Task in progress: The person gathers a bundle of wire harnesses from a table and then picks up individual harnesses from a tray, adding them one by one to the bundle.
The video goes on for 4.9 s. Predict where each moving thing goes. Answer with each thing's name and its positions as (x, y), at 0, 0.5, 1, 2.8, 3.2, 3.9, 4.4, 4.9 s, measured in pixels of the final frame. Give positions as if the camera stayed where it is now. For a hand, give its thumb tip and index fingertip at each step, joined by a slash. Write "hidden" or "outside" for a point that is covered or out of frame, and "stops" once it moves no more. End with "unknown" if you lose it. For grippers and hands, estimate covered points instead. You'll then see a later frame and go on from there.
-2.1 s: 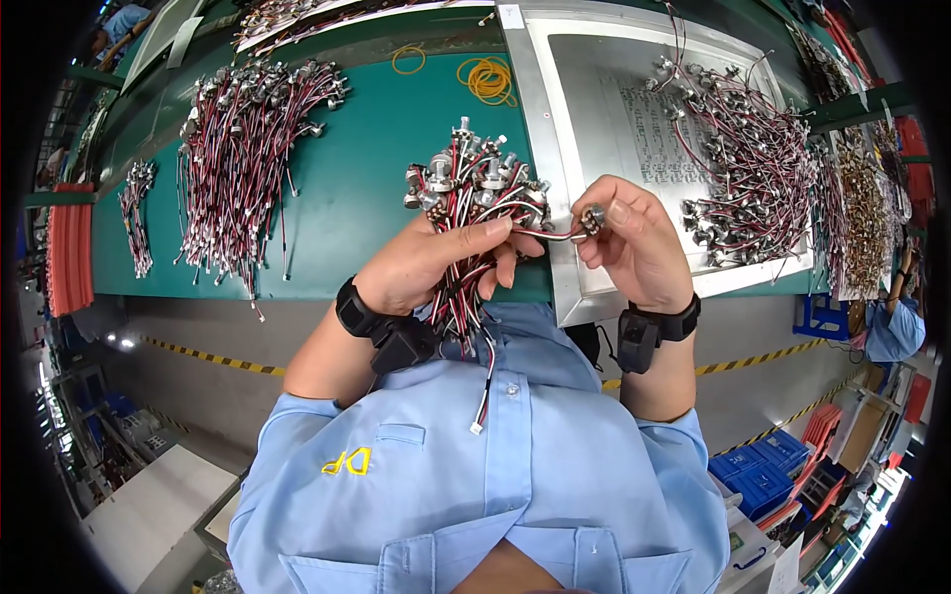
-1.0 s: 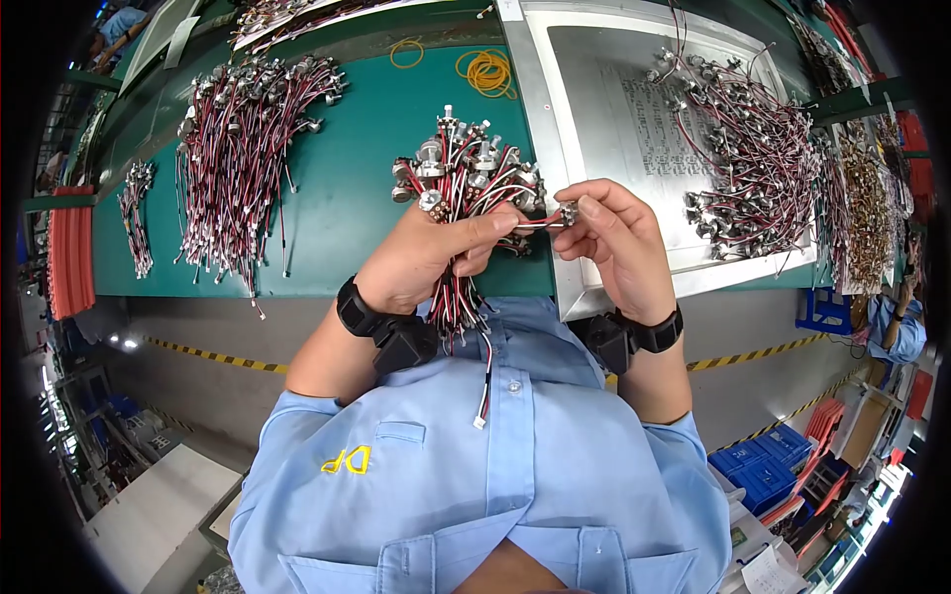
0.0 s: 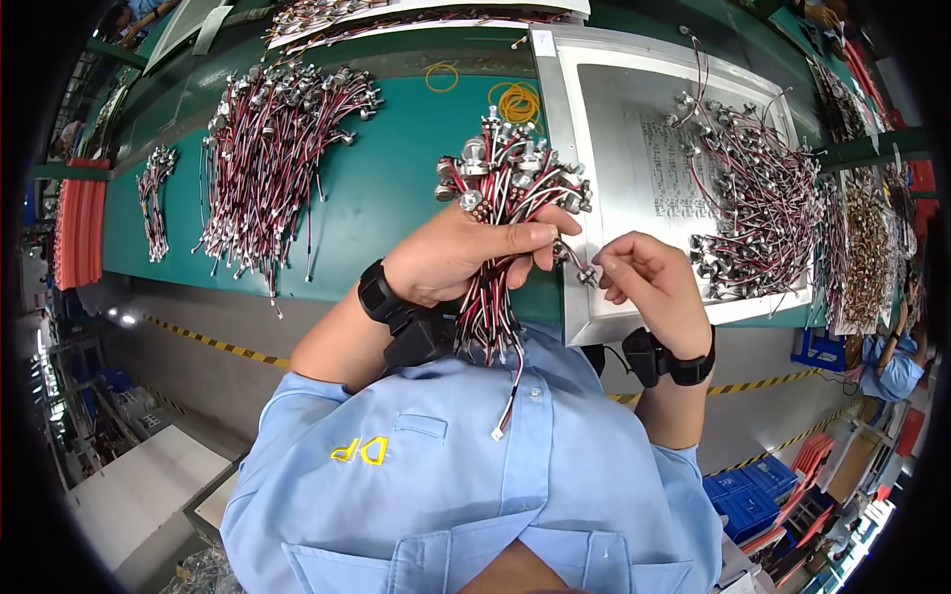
bundle of red, white and black wire harnesses: (499, 220) (512, 205) (505, 190) (505, 190) (505, 190) (504, 192) (502, 192) (509, 196)
left hand: (554, 224)/(563, 229) (577, 242)/(565, 222) (556, 205)/(549, 217) (548, 202)/(541, 212) unknown
right hand: (614, 260)/(605, 248) (559, 224)/(556, 187) (629, 203)/(600, 186) (608, 213)/(584, 197) (604, 213)/(585, 193) (601, 241)/(605, 197) (599, 266)/(592, 246) (593, 221)/(598, 203)

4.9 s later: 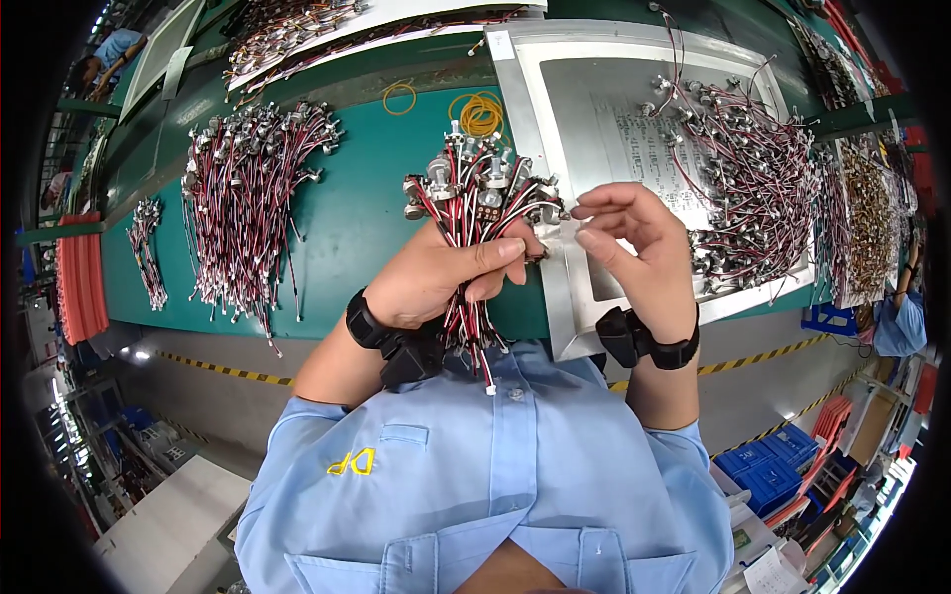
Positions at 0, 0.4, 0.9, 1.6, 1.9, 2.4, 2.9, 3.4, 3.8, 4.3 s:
bundle of red, white and black wire harnesses: (474, 229) (463, 225) (456, 231) stops
left hand: (520, 246)/(529, 249) (498, 217)/(514, 244) (496, 238)/(498, 252) (504, 243)/(520, 244) (503, 243)/(520, 252) (511, 245)/(510, 244) (511, 246)/(504, 240) (498, 224)/(514, 246) (497, 237)/(517, 258) (502, 238)/(504, 241)
right hand: (567, 241)/(572, 220) (565, 266)/(579, 225) (563, 269)/(571, 227) (568, 278)/(567, 244) (549, 246)/(556, 210) (549, 260)/(555, 223) (552, 264)/(559, 222) (560, 339)/(545, 307) (561, 249)/(565, 210) (563, 256)/(570, 215)

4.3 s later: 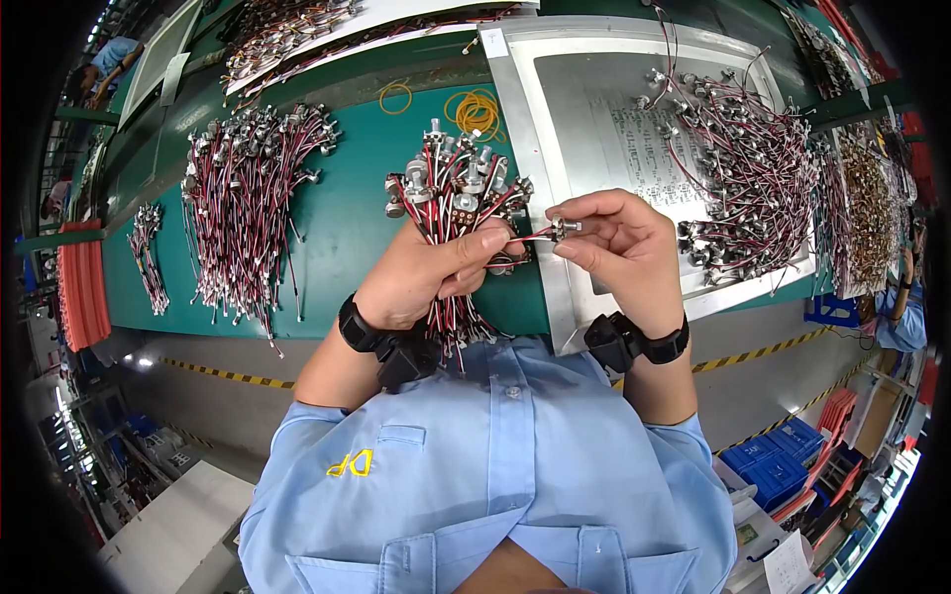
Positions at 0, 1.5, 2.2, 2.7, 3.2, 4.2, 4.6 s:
single wire harness with potentiometer: (526, 238) (527, 242) (529, 247) (530, 249) (529, 247) (539, 355) (687, 392)
left hand: (500, 233)/(502, 236) (501, 239)/(504, 242) (501, 232)/(514, 240) (502, 232)/(513, 240) (505, 235)/(516, 246) (500, 210)/(518, 221) (463, 179)/(489, 184)
right hand: (561, 250)/(567, 208) (571, 242)/(569, 219) (579, 256)/(589, 211) (577, 249)/(585, 204) (580, 240)/(576, 215) (581, 357)/(585, 349) (734, 440)/(750, 417)

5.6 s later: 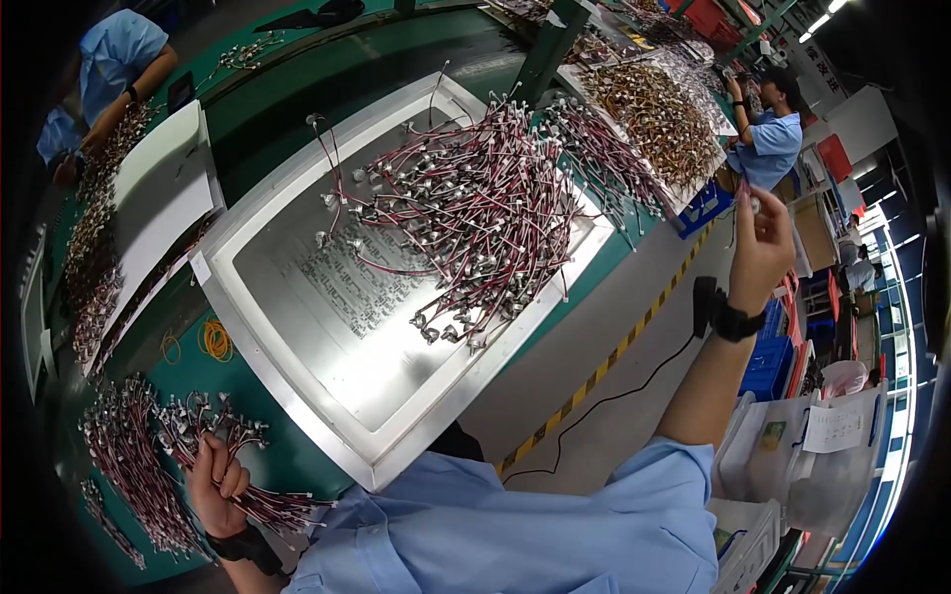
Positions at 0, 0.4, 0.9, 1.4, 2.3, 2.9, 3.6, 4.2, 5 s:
bundle of red, white and black wire harnesses: (227, 466) (224, 477) (232, 460) (237, 490) (238, 464) (232, 494) (232, 484) (230, 484) (239, 488)
left hand: (197, 440)/(208, 444) (202, 469)/(219, 476) (211, 457)/(230, 470) (227, 491)/(245, 498) (254, 461)/(276, 464) (252, 492)/(278, 496) (247, 471)/(267, 471) (232, 472)/(259, 485) (258, 484)/(275, 488)
right hand: (747, 198)/(752, 192) (639, 109)/(652, 101) (593, 98)/(609, 89) (585, 158)/(592, 156) (489, 278)/(475, 249) (287, 472)/(265, 452) (300, 471)/(282, 442) (310, 483)/(283, 461) (289, 484)/(273, 459)

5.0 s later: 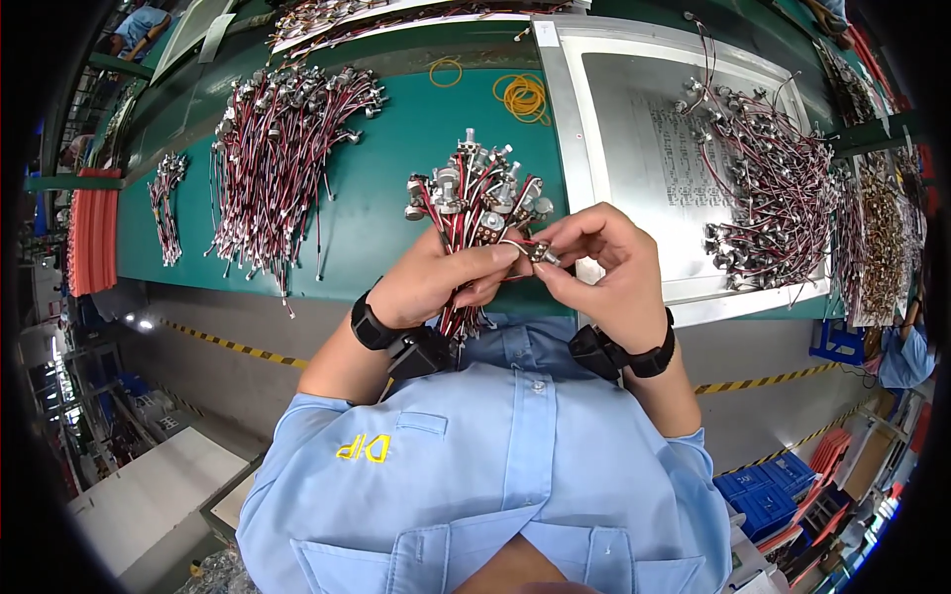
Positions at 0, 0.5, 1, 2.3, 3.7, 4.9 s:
bundle of red, white and black wire harnesses: (471, 238) (460, 231) (465, 233) (461, 230) (443, 230) (446, 234)
left hand: (511, 248)/(519, 266) (516, 243)/(518, 251) (507, 238)/(520, 248) (502, 238)/(527, 247) (482, 229)/(490, 241) (490, 246)/(491, 251)
right hand: (542, 272)/(552, 237) (549, 273)/(548, 236) (537, 305)/(535, 282) (525, 282)/(545, 259) (575, 261)/(587, 200) (597, 259)/(614, 199)

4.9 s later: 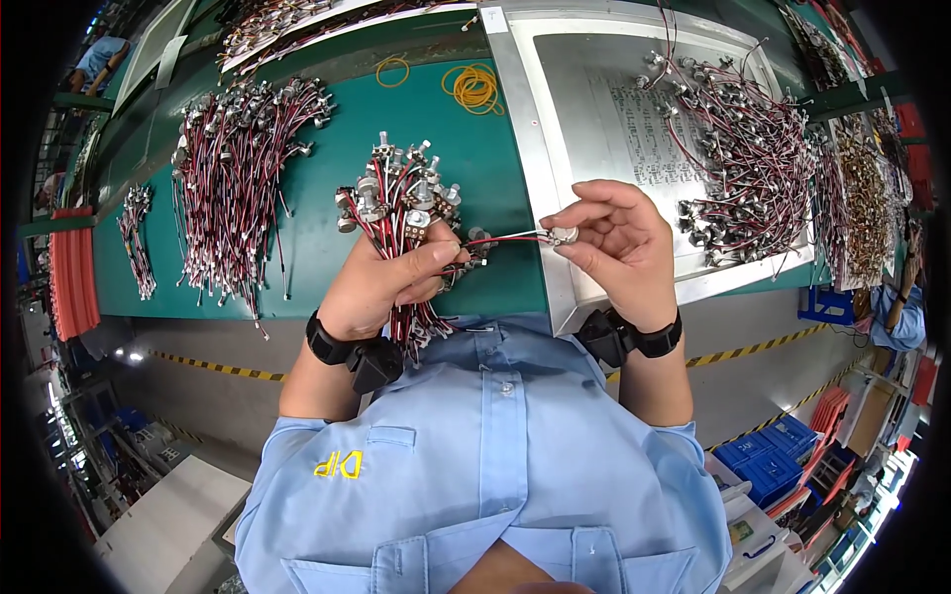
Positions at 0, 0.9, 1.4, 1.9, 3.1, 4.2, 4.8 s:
bundle of red, white and black wire harnesses: (401, 242) (401, 241) (420, 243) (435, 245) stops
left hand: (448, 250)/(450, 254) (450, 242)/(459, 243) (470, 255)/(499, 240) (498, 256)/(503, 248) (489, 253)/(489, 250) (485, 246)/(488, 243) (486, 250)/(507, 241)
right hand: (562, 251)/(575, 186) (574, 233)/(560, 219) (558, 238)/(554, 233) (503, 224)/(504, 208) (544, 223)/(525, 218) (542, 258)/(551, 224) (553, 268)/(542, 242)

